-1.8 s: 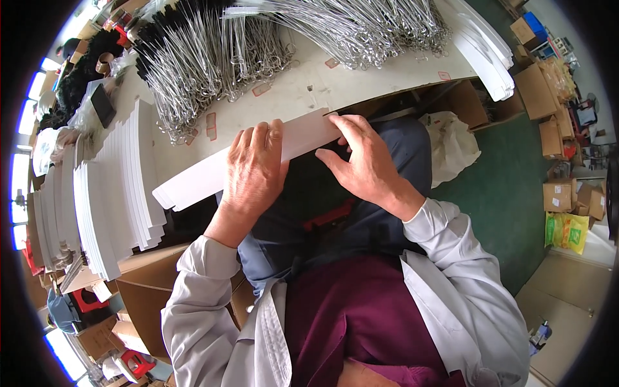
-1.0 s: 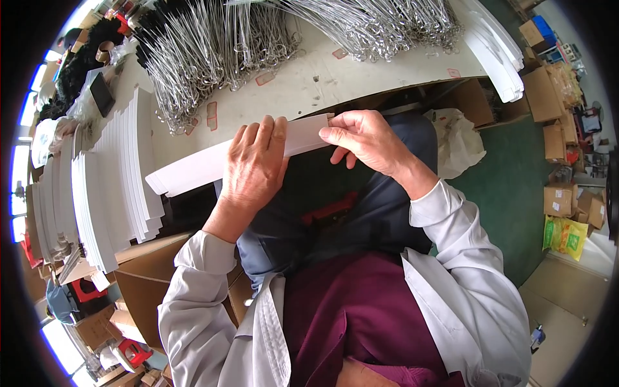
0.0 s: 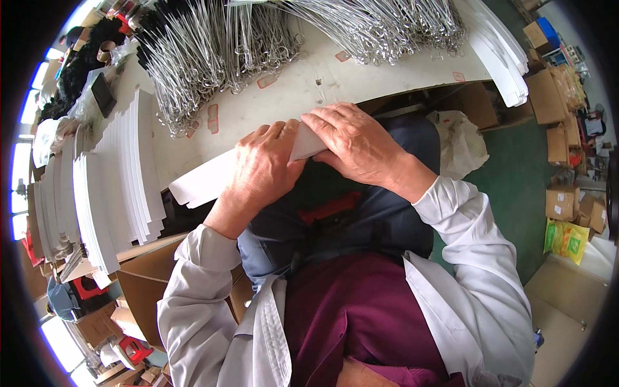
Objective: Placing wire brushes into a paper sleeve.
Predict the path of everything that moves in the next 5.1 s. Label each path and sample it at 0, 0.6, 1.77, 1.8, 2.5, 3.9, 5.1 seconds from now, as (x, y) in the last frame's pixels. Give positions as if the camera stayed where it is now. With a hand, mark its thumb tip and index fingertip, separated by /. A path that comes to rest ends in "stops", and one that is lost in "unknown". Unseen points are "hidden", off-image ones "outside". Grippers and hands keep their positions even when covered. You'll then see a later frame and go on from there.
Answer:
long white paper sleeve: (259, 161) (266, 140) (265, 118) (265, 119) (275, 120) (287, 199) (295, 207)
left hand: (297, 157)/(294, 121) (271, 161)/(261, 118) (263, 141)/(243, 114) (265, 143)/(244, 113) (227, 162)/(212, 129) (303, 213)/(282, 175) (320, 206)/(302, 184)
right hand: (321, 152)/(310, 113) (318, 142)/(311, 103) (318, 124)/(307, 84) (316, 127)/(307, 84) (329, 118)/(334, 72) (318, 174)/(317, 168) (312, 191)/(310, 176)

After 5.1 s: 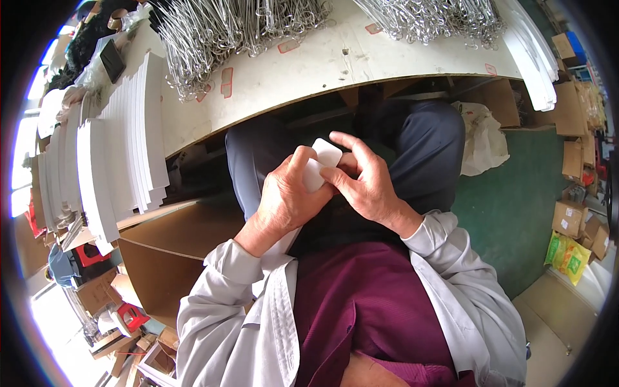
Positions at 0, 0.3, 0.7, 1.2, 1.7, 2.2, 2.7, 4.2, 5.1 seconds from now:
long white paper sleeve: (308, 182) (310, 182) (311, 184) (315, 183) (317, 184) (314, 185) (308, 185) (248, 88) (236, 89)
left hand: (334, 183)/(317, 157) (332, 182)/(311, 153) (331, 183)/(303, 141) (333, 187)/(307, 152) (331, 191)/(311, 157) (329, 190)/(311, 156) (321, 187)/(305, 155) (233, 117)/(222, 83) (194, 59)/(187, 56)
right hand: (327, 166)/(326, 150) (323, 173)/(323, 150) (320, 167)/(317, 161) (320, 161)/(322, 160) (322, 158)/(328, 166) (320, 161)/(327, 166) (312, 183)/(313, 152) (322, 74)/(328, 46) (318, 72)/(330, 47)

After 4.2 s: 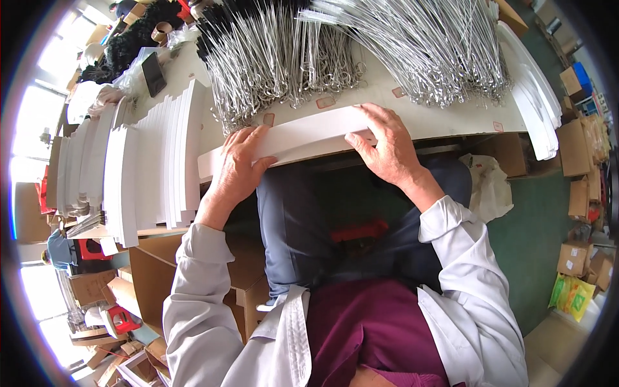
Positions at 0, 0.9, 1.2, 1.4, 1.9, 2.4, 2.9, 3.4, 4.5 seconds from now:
long white paper sleeve: (290, 137) (278, 141) stops
bunch of black-bristled wire brushes: hidden hidden hidden hidden (229, 35) (199, 28) (240, 82) (376, 68) (499, 61)
left hand: (269, 159)/(263, 127) (239, 98)/(232, 93) (258, 81)/(254, 73) (257, 82)/(255, 79) (233, 55)/(231, 56) (188, 57)/(190, 59) (227, 162)/(218, 162) (337, 237)/(344, 221) outside
right hand: (353, 132)/(360, 107) (350, 130)/(361, 108) (350, 129)/(363, 109) (352, 130)/(363, 110) (332, 110)/(337, 87) (253, 92)/(257, 58) (254, 74)/(229, 95) (374, 83)/(340, 84) (487, 89)/(478, 92)

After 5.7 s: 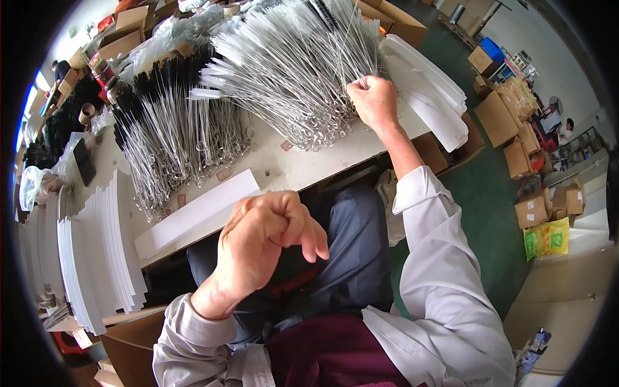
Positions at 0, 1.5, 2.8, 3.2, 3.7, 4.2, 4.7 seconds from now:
bunch of black-bristled wire brushes: (348, 60) (295, 71) (316, 59) (278, 121) (229, 227) (256, 202) (260, 208)
bunch of white-bristled wire brushes: hidden (313, 61) (159, 141) (243, 215) (269, 244) (276, 236) (278, 246)
left hand: (280, 220)/(285, 245) (308, 98)/(320, 101) (165, 196)/(181, 209) (215, 272)/(216, 286) (217, 264)/(223, 278) (198, 240)/(215, 251) (210, 250)/(225, 245)
right hand: (349, 85)/(354, 88) (318, 97)/(323, 106) (310, 68)/(300, 82) (290, 121)/(285, 125) (269, 235)/(278, 234) (290, 226)/(294, 228) (292, 231)/(295, 234)

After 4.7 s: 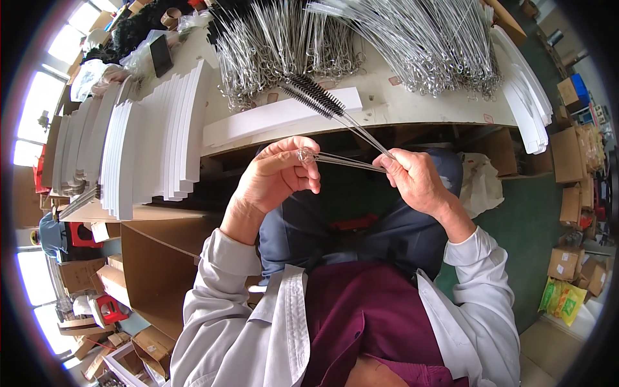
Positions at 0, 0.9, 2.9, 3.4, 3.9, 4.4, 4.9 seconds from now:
bunch of black-bristled wire brushes: (358, 127) (350, 142) (349, 121) (347, 138) (345, 146) (345, 152) (346, 152)
bunch of white-bristled wire brushes: (368, 166) (344, 186) (352, 139) (342, 143) (343, 151) (345, 153) (353, 158)
left hand: (297, 147)/(315, 147) (293, 139)/(282, 155) (305, 63)/(312, 75) (293, 89)/(295, 95) (293, 100)/(292, 105) (286, 107)/(286, 112) (300, 130)/(302, 122)
right hand: (384, 158)/(383, 164) (374, 179)/(362, 193) (365, 157)/(347, 171) (371, 172)/(358, 185) (374, 173)/(360, 185) (373, 177)/(367, 188) (374, 178)/(366, 172)

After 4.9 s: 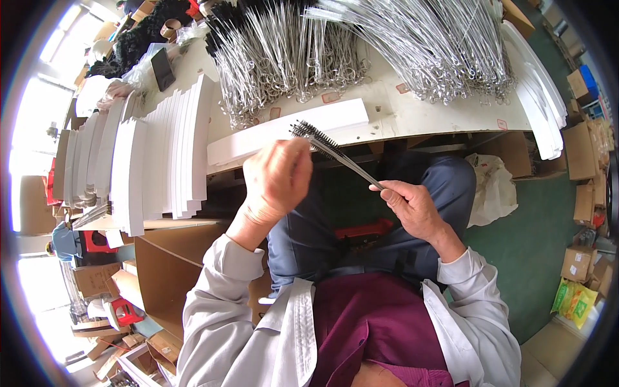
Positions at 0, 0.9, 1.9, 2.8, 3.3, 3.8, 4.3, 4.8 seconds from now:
long white paper sleeve: (283, 128) (288, 147) (215, 140) (231, 144) (249, 157) (274, 170) (294, 202) (304, 222)
bunch of black-bristled wire brushes: (353, 166) (398, 141) (346, 198) (350, 194) (340, 189) (350, 191) (361, 193) (372, 195)
bunch of white-bristled wire brushes: (360, 172) (402, 147) (354, 204) (354, 198) (349, 193) (355, 195) (362, 196) (368, 198)
left hand: (302, 149)/(304, 141) (283, 163)/(272, 138) (208, 119)/(222, 108) (234, 127)/(250, 122) (247, 142)/(263, 140) (287, 158)/(312, 155) (339, 232)/(343, 193) (335, 223)/(333, 189)
right hand: (381, 194)/(374, 187) (423, 175)/(409, 179) (382, 221)/(376, 223) (383, 210)/(383, 205) (356, 206)/(362, 198) (351, 179)/(352, 182) (357, 184)/(365, 192) (382, 181)/(379, 181)

